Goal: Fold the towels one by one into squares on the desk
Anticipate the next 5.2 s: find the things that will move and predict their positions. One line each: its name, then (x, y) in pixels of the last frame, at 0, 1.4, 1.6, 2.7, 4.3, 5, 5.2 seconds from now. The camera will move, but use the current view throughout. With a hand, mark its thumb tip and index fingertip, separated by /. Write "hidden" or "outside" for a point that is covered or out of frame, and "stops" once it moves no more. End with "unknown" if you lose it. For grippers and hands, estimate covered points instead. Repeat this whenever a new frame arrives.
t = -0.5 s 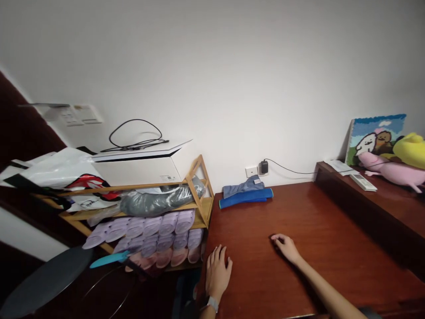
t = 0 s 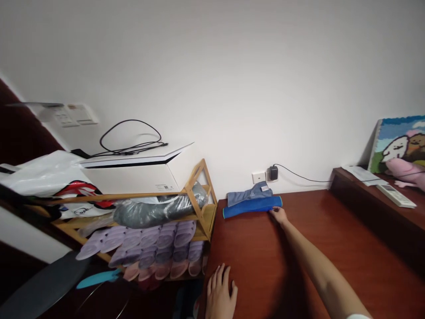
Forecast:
bright blue towel: (253, 206) (275, 239) outside outside outside outside outside
left hand: (228, 283)/(229, 267) (228, 279)/(231, 267) (246, 281)/(243, 262) outside/(319, 311) (220, 295)/(211, 300) (213, 275)/(211, 271) (229, 248)/(228, 245)
right hand: (269, 210)/(270, 208) (281, 177)/(284, 176) (292, 229)/(292, 221) outside outside outside (415, 247)/(402, 243)

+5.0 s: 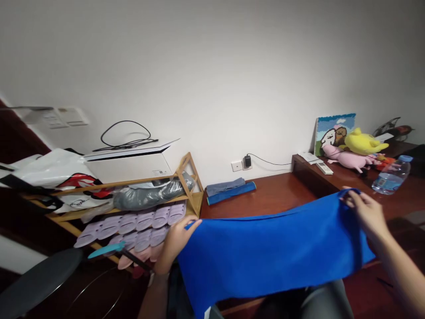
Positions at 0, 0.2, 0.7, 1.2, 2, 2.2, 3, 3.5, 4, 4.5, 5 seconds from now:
bright blue towel: (272, 253) (268, 243) (263, 235) stops
left hand: (199, 220)/(198, 221) (211, 213)/(210, 212) (216, 236)/(214, 228) (211, 236)/(210, 228) (216, 228)/(213, 219) (216, 228)/(213, 219) (215, 226)/(211, 218) stops
right hand: (347, 190)/(344, 189) (320, 193)/(318, 194) (292, 230)/(289, 221) (293, 236)/(290, 225) (243, 221)/(242, 213) (280, 211)/(281, 203) (297, 209)/(299, 203) (230, 224)/(230, 215) (300, 207)/(304, 201) (298, 206)/(301, 201) (222, 226)/(222, 217)

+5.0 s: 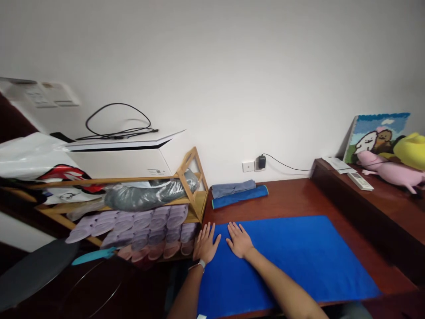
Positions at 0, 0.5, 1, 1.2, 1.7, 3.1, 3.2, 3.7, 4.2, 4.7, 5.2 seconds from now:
left hand: (219, 235)/(214, 223) (219, 234)/(214, 222) (220, 234)/(215, 223) (220, 235)/(215, 223) (219, 234)/(214, 222) (222, 270)/(222, 251) (222, 270)/(222, 251) (223, 254)/(223, 239) (225, 251)/(224, 235) (222, 240)/(221, 227) (226, 234)/(224, 221)
right hand: (228, 238)/(229, 224) (321, 224)/(324, 215) (301, 219)/(304, 210) (244, 231)/(244, 219) (299, 227)/(300, 216) (277, 266)/(277, 248) (306, 265)/(305, 248) (295, 247)/(292, 232) (306, 236)/(306, 224) (315, 229)/(315, 219) (273, 227)/(272, 215)

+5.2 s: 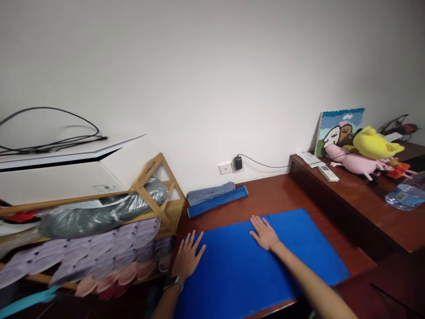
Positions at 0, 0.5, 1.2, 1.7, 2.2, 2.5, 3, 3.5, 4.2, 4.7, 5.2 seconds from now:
right hand: (252, 231)/(252, 218) (295, 219)/(297, 209) (203, 250)/(204, 237) (294, 219)/(297, 209) (284, 221)/(287, 211) (211, 249)/(212, 234) (291, 222)/(293, 212) (303, 219)/(305, 210) (212, 241)/(214, 227) (273, 224)/(274, 213) (295, 218)/(297, 208)

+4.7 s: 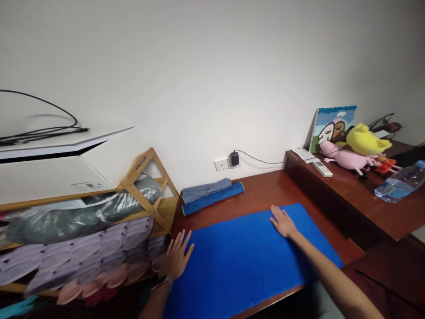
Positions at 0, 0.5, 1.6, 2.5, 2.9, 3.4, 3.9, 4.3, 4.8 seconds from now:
bright blue towel: (251, 257) (251, 257) (251, 257) (251, 257) (251, 257) (251, 257) (251, 257) (253, 259) (233, 275)
left hand: (192, 245)/(190, 231) (192, 245)/(190, 231) (193, 246)/(191, 232) (191, 245)/(190, 231) (191, 245)/(190, 231) (280, 252)/(282, 247) (342, 270)/(351, 270) (337, 269)/(337, 264) (259, 291)/(252, 285)
right hand: (270, 218)/(270, 208) (291, 212)/(292, 202) (266, 223)/(266, 212) (300, 207)/(296, 204) (301, 206)/(298, 202) (301, 206)/(299, 203) (302, 205)/(296, 204) (301, 202)/(297, 202) (244, 199)/(241, 201)

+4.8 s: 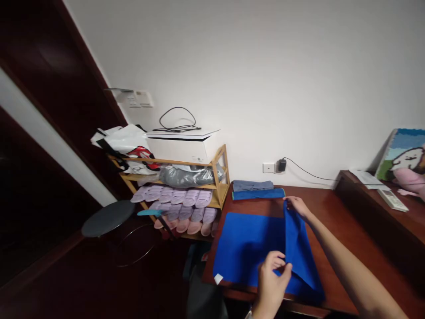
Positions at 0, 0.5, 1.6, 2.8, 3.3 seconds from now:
bright blue towel: (269, 248) (251, 256) (254, 249) (347, 270) (390, 277)
left hand: (292, 263)/(286, 258) (212, 275)/(217, 274) (213, 255)/(211, 257) (297, 250)/(290, 242) (341, 277)/(339, 277)
right hand: (286, 197)/(282, 200) (230, 215)/(228, 214) (257, 201)/(255, 200) outside/(406, 219) (389, 195)/(379, 190)

